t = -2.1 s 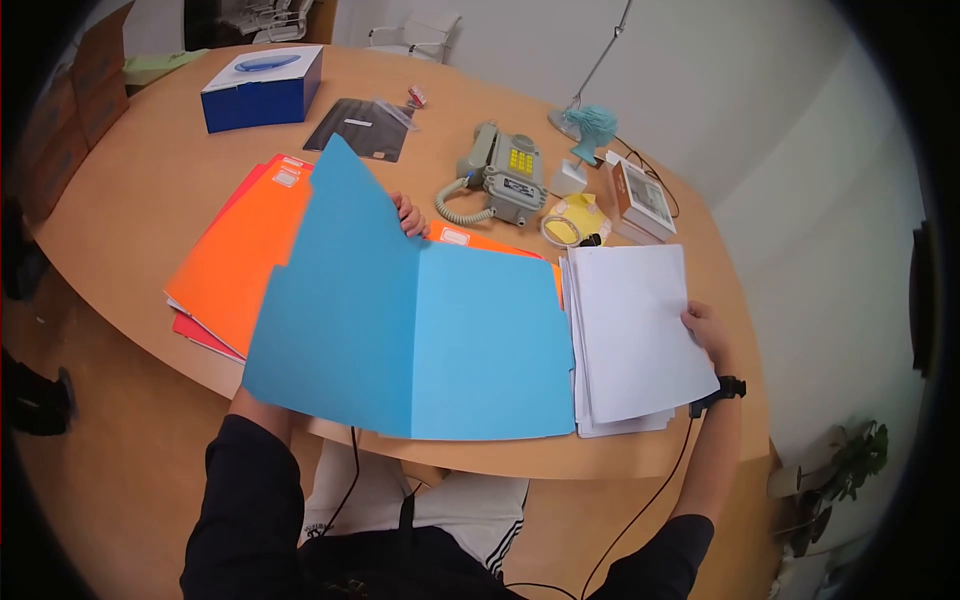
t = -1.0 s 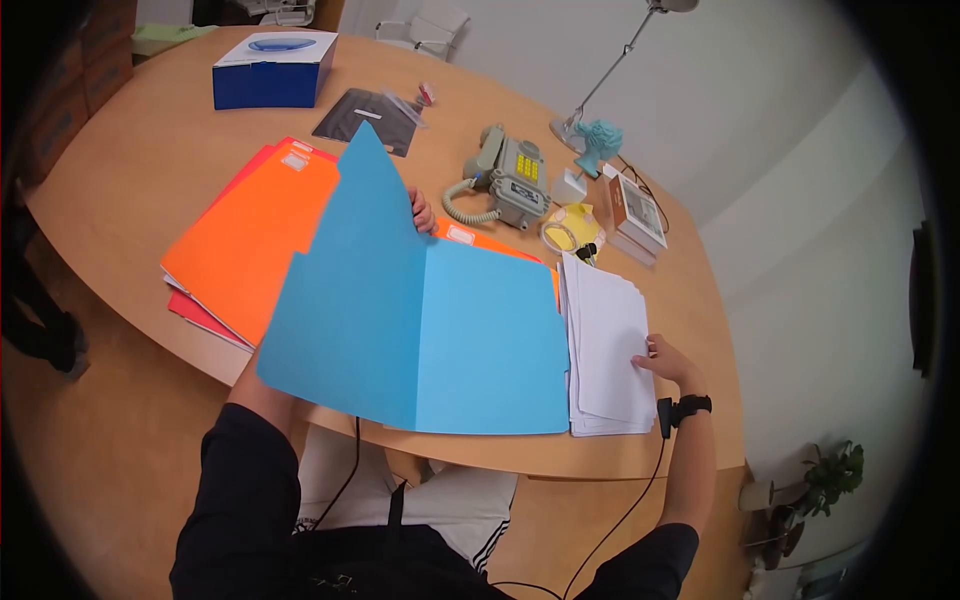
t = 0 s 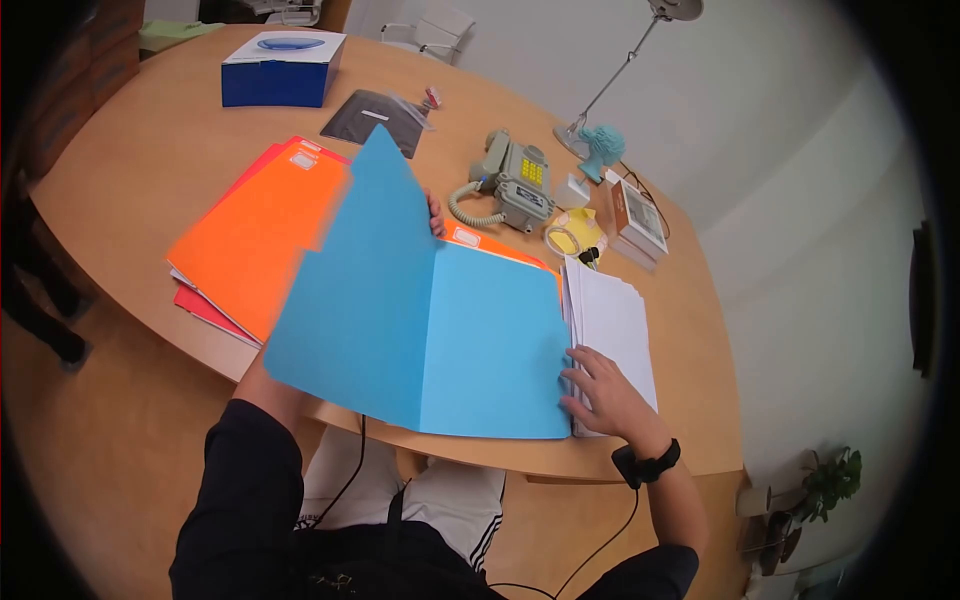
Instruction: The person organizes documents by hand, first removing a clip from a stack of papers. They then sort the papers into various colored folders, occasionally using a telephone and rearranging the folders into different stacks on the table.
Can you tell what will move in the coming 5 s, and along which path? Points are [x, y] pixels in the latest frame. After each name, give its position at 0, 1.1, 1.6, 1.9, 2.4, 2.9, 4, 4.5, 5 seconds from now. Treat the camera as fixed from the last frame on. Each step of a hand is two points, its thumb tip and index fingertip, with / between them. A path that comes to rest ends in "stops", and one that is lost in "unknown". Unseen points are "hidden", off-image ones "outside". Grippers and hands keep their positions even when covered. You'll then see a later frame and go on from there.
blue folder: [438, 333] [477, 357] [488, 316] [480, 306] [494, 310] stops
orange folder: [255, 240] [255, 240] [255, 240] [255, 240] [255, 240] [290, 224] [455, 303] [535, 389] [508, 358]
left hand: [443, 201]/[446, 223] [426, 242]/[422, 233] [442, 219]/[444, 207] [417, 224]/[417, 216] [395, 222]/[387, 183] [392, 233]/[381, 185] [474, 213]/[462, 204] [542, 284]/[529, 272] [488, 249]/[484, 233]
right hand: [567, 401]/[567, 377] [478, 462]/[461, 423] [496, 414]/[456, 385] [477, 403]/[457, 377] [478, 369]/[467, 353] [483, 339]/[471, 340] [487, 337]/[475, 340] [523, 312]/[495, 289] [510, 317]/[492, 302]

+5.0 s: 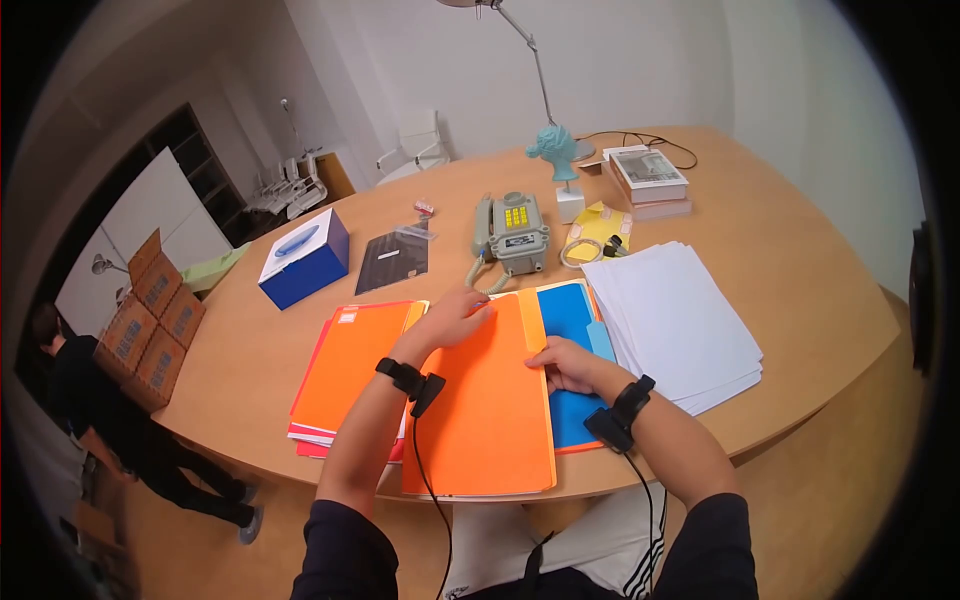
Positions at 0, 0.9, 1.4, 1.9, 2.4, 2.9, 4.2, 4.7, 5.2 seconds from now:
orange folder: [483, 402] [469, 410] [456, 417] [448, 419] [443, 409] [443, 413] [489, 406] [496, 405] [472, 423]
white paper sheet: hidden [507, 406] [497, 416] [498, 414] [490, 408] [509, 391] [688, 308] [682, 308] [680, 311]
left hand: [488, 312]/[484, 300] [436, 309]/[439, 316] [420, 306]/[425, 317] [422, 304]/[426, 315] [422, 305]/[425, 316] [423, 307]/[424, 316] [435, 309]/[441, 311] [448, 316]/[453, 315] [446, 339]/[445, 330]
right hand: [525, 358]/[511, 354] [526, 347]/[530, 318] [539, 339]/[539, 312] [519, 354]/[519, 330] [495, 400]/[493, 391] [523, 383]/[528, 380] [723, 305]/[725, 288] [717, 311]/[719, 288] [521, 479]/[501, 451]

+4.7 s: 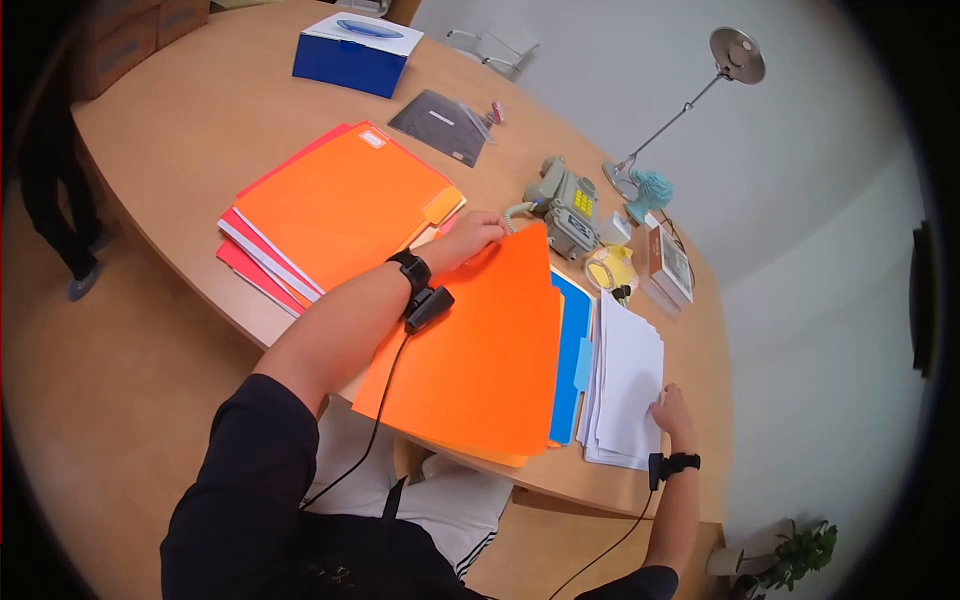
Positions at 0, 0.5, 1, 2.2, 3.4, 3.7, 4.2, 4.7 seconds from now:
orange folder: [473, 348] [467, 364] [517, 350] hidden [609, 318] stops
orange folder: [342, 207] [342, 207] [327, 200] [510, 363] [440, 341] [448, 347] [515, 353] [493, 368]
white paper sheet: [630, 378] [652, 389] [652, 389] [652, 389] [652, 389] [652, 389] [652, 389] [626, 386]
white paper sheet: hidden hidden hidden hidden [371, 294] [376, 304] [513, 465] [462, 341]
left hand: [499, 238]/[505, 241] [488, 259]/[484, 246] [388, 257]/[391, 226] [551, 271]/[557, 259] [421, 172]/[429, 183] [427, 210]/[433, 229] [499, 218]/[500, 245] [507, 239]/[512, 255]
right hand: [655, 403]/[666, 390] [506, 451]/[506, 416] [471, 445]/[480, 397] [597, 321]/[578, 314] [607, 309]/[618, 293] [592, 307]/[604, 286] [598, 303]/[609, 293] [644, 350]/[666, 346]

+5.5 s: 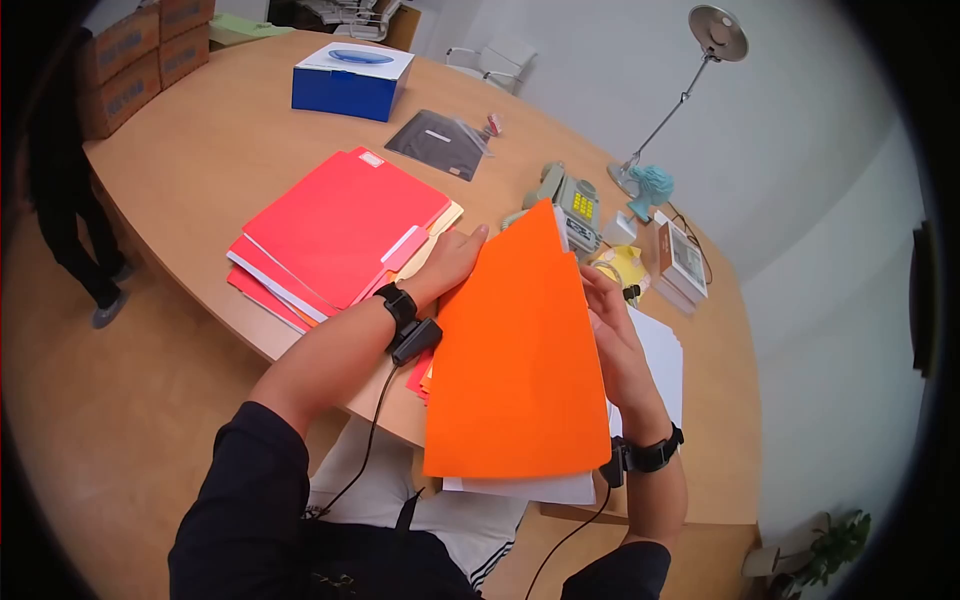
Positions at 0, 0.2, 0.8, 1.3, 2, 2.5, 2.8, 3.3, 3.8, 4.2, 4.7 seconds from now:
orange folder: [518, 360] [523, 356] [524, 358] [507, 374] [507, 374] [521, 370] [561, 397] [601, 383] stops
red folder: [345, 225] [345, 225] [345, 225] [345, 225] [339, 236] [401, 262] [458, 303] [507, 337] [505, 341] [500, 341] [515, 349]
white paper sheet: [533, 487] [530, 480] [624, 319] [678, 378] [657, 393] stops
left hand: [485, 228]/[473, 263] [483, 226]/[469, 263] [488, 228]/[475, 252] [408, 296]/[396, 253] [377, 304]/[370, 300] [448, 314]/[456, 310] [509, 374]/[516, 372] [557, 442]/[567, 395] [482, 450]/[508, 393] [482, 430]/[488, 396] [471, 347]/[468, 344]
right hand: [586, 312]/[579, 268] [594, 311]/[583, 271] [629, 367]/[625, 359] [699, 390]/[697, 388] [692, 414]/[700, 400] [480, 458]/[487, 411] [465, 458]/[485, 407] [508, 455]/[513, 415] [553, 463]/[561, 430] [560, 458]/[560, 433] [558, 439]/[569, 410]

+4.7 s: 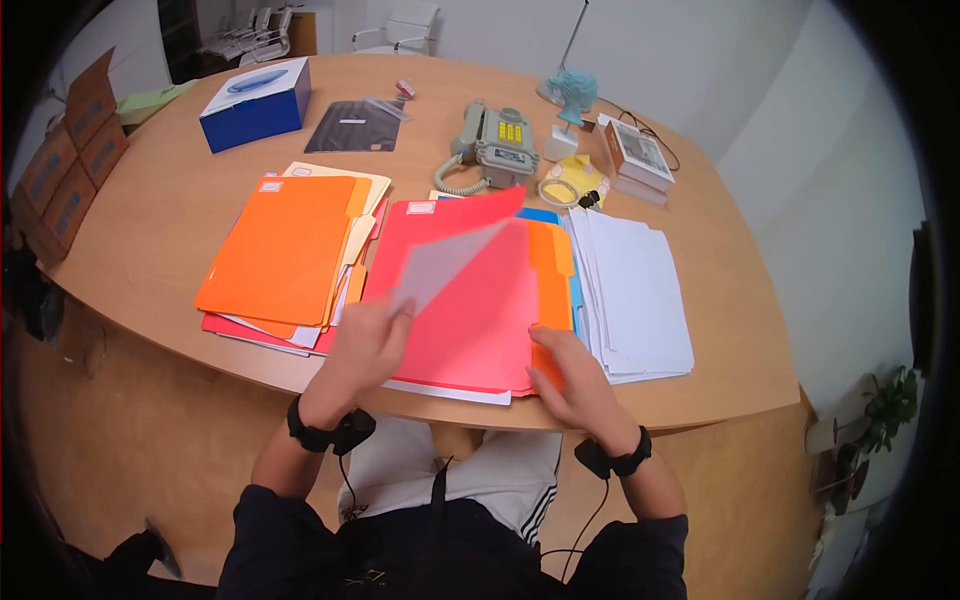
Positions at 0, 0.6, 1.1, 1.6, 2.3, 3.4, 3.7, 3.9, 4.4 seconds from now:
red folder: [458, 292] [448, 299] [456, 299] [409, 292] [445, 300] [450, 290] [461, 288] stops
white paper sheet: [438, 267] [432, 272] [483, 308] [590, 264] [641, 293] [635, 290] stops
white paper sheet: [458, 394] [458, 394] [458, 394] [458, 394] [458, 394] [458, 394] [458, 394] [458, 394] [459, 375]
left hand: [408, 305]/[407, 303] [400, 303]/[395, 293] [388, 305]/[372, 335] [296, 288]/[327, 293] [416, 397]/[410, 335] [431, 388]/[433, 343] [424, 382]/[423, 329] [416, 379]/[415, 333] [407, 364]/[406, 338]
right hand: [538, 370]/[539, 336] [518, 254]/[497, 269] [521, 270]/[506, 275] [641, 269]/[642, 250] [689, 298]/[695, 282] [651, 319]/[664, 297] [653, 320]/[663, 294] [638, 327]/[645, 295] [531, 389]/[521, 368]

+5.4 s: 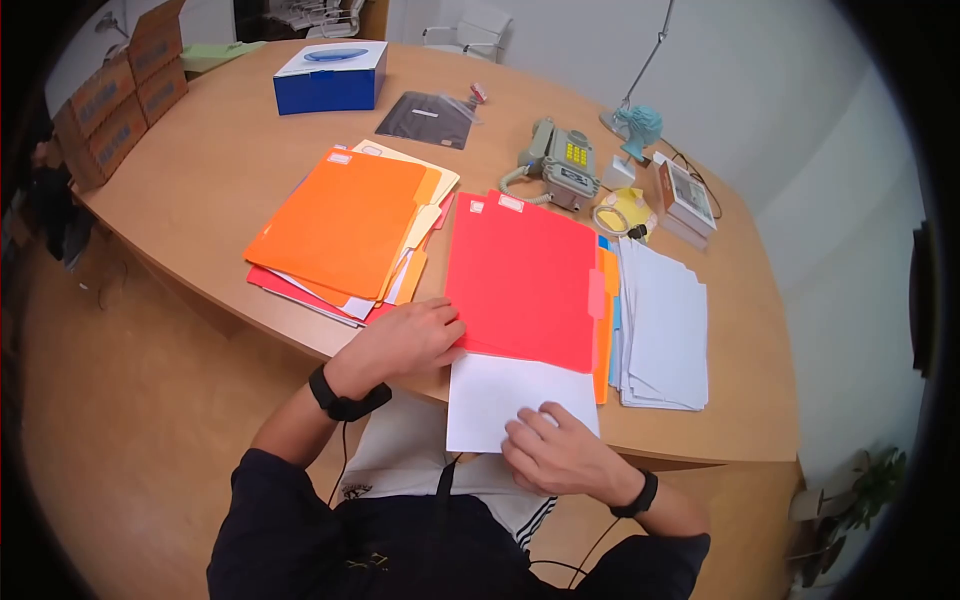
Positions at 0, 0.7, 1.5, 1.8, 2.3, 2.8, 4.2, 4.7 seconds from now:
red folder: [528, 282] [526, 263] [536, 258] [534, 257] [532, 257] [531, 257] [531, 276] [530, 286]
red folder: [471, 213] [468, 213] [604, 318] [602, 319] [602, 322] [583, 337] [530, 364] [530, 364]
white paper sheet: [513, 402] [705, 330] [683, 322] [674, 316] [666, 310] [666, 310] hidden hidden
white paper sheet: hidden [526, 338] [536, 322] [533, 323] [533, 324] [518, 336] [666, 325] [660, 324]
left hand: [454, 354]/[451, 333] [453, 333]/[440, 330] [446, 321]/[437, 321] [446, 321]/[437, 322] [446, 320]/[438, 321] [442, 327]/[443, 319] [468, 333]/[467, 322] [472, 320]/[457, 274]
right hand: [517, 460]/[513, 442] [804, 370]/[808, 358] [686, 379]/[679, 364] [675, 389]/[666, 375] [654, 372]/[650, 357] [590, 341]/[580, 335] [705, 384]/[721, 378] [687, 366]/[704, 348]

